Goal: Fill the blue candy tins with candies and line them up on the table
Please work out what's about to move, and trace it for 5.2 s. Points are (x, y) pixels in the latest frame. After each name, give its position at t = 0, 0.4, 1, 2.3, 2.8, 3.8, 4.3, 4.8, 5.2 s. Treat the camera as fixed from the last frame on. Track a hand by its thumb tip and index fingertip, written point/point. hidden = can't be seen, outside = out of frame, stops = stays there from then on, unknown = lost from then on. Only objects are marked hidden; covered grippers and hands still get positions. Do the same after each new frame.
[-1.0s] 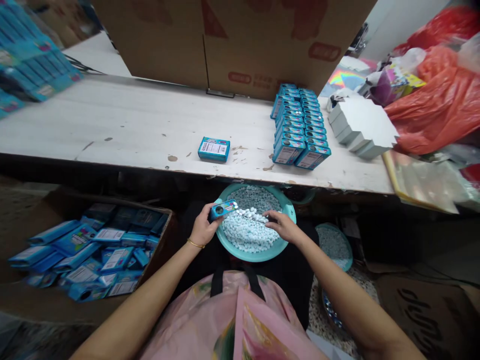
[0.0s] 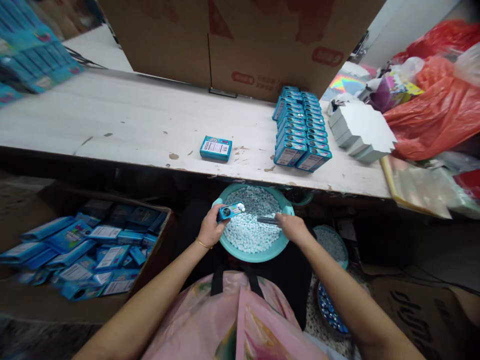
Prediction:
blue candy tin: (231, 211) (215, 207) (240, 216) (258, 151) stops
blue candy tin: (216, 148) (216, 148) (216, 148) (217, 146) (216, 192) (237, 215) (243, 219) (220, 212) (216, 209)
narrow metal scoop: (269, 220) (244, 221) (256, 217) (272, 224) (264, 228) (264, 214) (258, 219) (248, 226) (252, 215)
left hand: (227, 219)/(227, 207) (216, 216)/(210, 205) (234, 223)/(237, 210) (221, 147)/(209, 141) (213, 197)/(206, 178) (237, 223)/(236, 211) (243, 225)/(242, 213) (223, 220)/(217, 209) (220, 217)/(215, 206)
right hand: (277, 224)/(274, 220) (250, 226)/(248, 220) (267, 223)/(265, 219) (282, 232)/(277, 225) (274, 234)/(270, 228) (275, 223)/(270, 215) (269, 223)/(267, 220) (254, 228)/(251, 224) (263, 223)/(260, 216)

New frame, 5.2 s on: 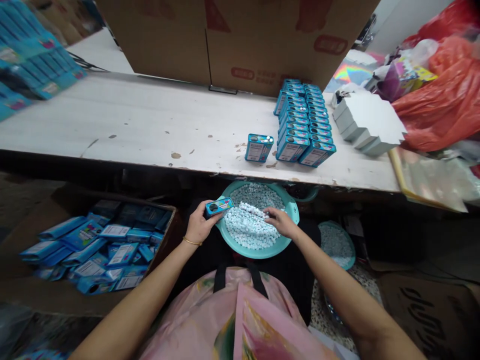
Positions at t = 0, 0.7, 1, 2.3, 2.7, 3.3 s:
blue candy tin: (218, 207) (240, 212) (228, 209) (240, 213) (219, 208) (239, 213)
narrow metal scoop: (255, 212) (262, 210) (264, 217) (270, 211) (248, 219) (258, 213)
left hand: (222, 214)/(217, 204) (241, 219)/(239, 207) (230, 215)/(226, 204) (238, 221)/(236, 209) (221, 216)/(215, 205) (239, 220)/(239, 207)
right hand: (266, 219)/(263, 213) (278, 216)/(276, 212) (272, 220)/(269, 217) (284, 218)/(281, 214) (250, 225)/(247, 220) (274, 220)/(267, 212)

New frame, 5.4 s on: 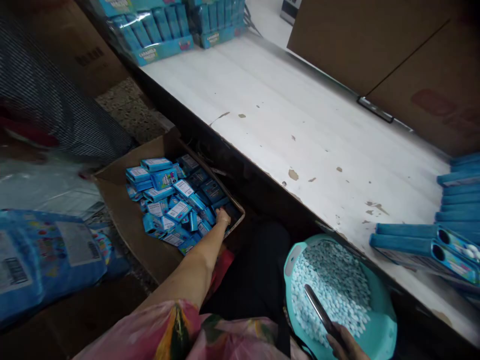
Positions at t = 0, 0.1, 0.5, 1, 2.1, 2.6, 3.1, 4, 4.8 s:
blue candy tin: (227, 211) (224, 210) (218, 213) (270, 311) (348, 301) (347, 304) (325, 284) (347, 299) (336, 289)
narrow metal scoop: hidden (318, 310) (330, 307) (345, 314) (405, 358) (357, 321) (340, 294) (395, 340) (391, 335)
left hand: (230, 214)/(226, 210) (229, 217)/(227, 213) (210, 210)/(211, 206) (272, 326)/(268, 292) (343, 309)/(347, 292) (339, 315)/(343, 295) (325, 300)/(324, 279) (340, 309)/(346, 292) (335, 301)/(337, 282)

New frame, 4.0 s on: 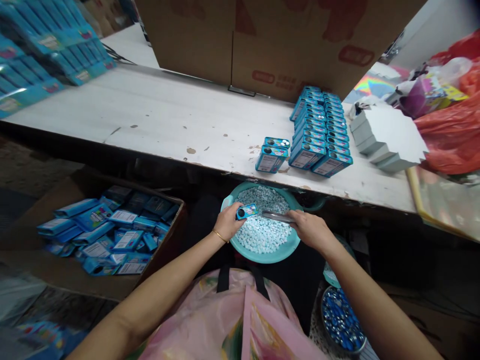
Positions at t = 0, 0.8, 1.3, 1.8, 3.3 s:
blue candy tin: (247, 211) (237, 209) (251, 215) (231, 208) (245, 219)
narrow metal scoop: (277, 216) (267, 213) (265, 218) hidden (275, 229)
left hand: (245, 219)/(245, 208) (238, 216)/(237, 205) (249, 221)/(250, 210) (233, 215)/(230, 204) (240, 227)/(247, 214)
right hand: (292, 223)/(286, 217) (282, 224)/(275, 214) (280, 223)/(278, 222) unknown

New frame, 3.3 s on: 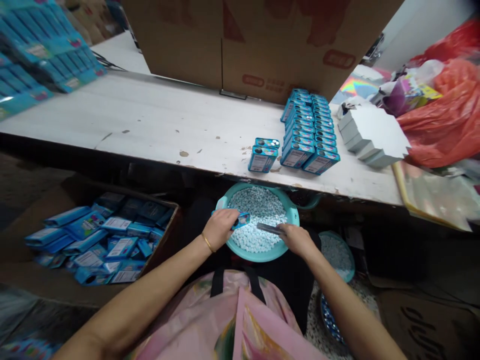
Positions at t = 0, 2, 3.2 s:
blue candy tin: (267, 143) (268, 115) (280, 115)
blue candy tin: (263, 159) (267, 121) (278, 122)
blue candy tin: (239, 220) (268, 131) (275, 131)
narrow metal scoop: (270, 229) (246, 236) (246, 236)
left hand: (234, 227)/(241, 215) (130, 309)/(119, 295) (146, 296)/(148, 281)
right hand: (283, 235)/(278, 228) (258, 156)/(250, 135) (265, 267)/(260, 264)

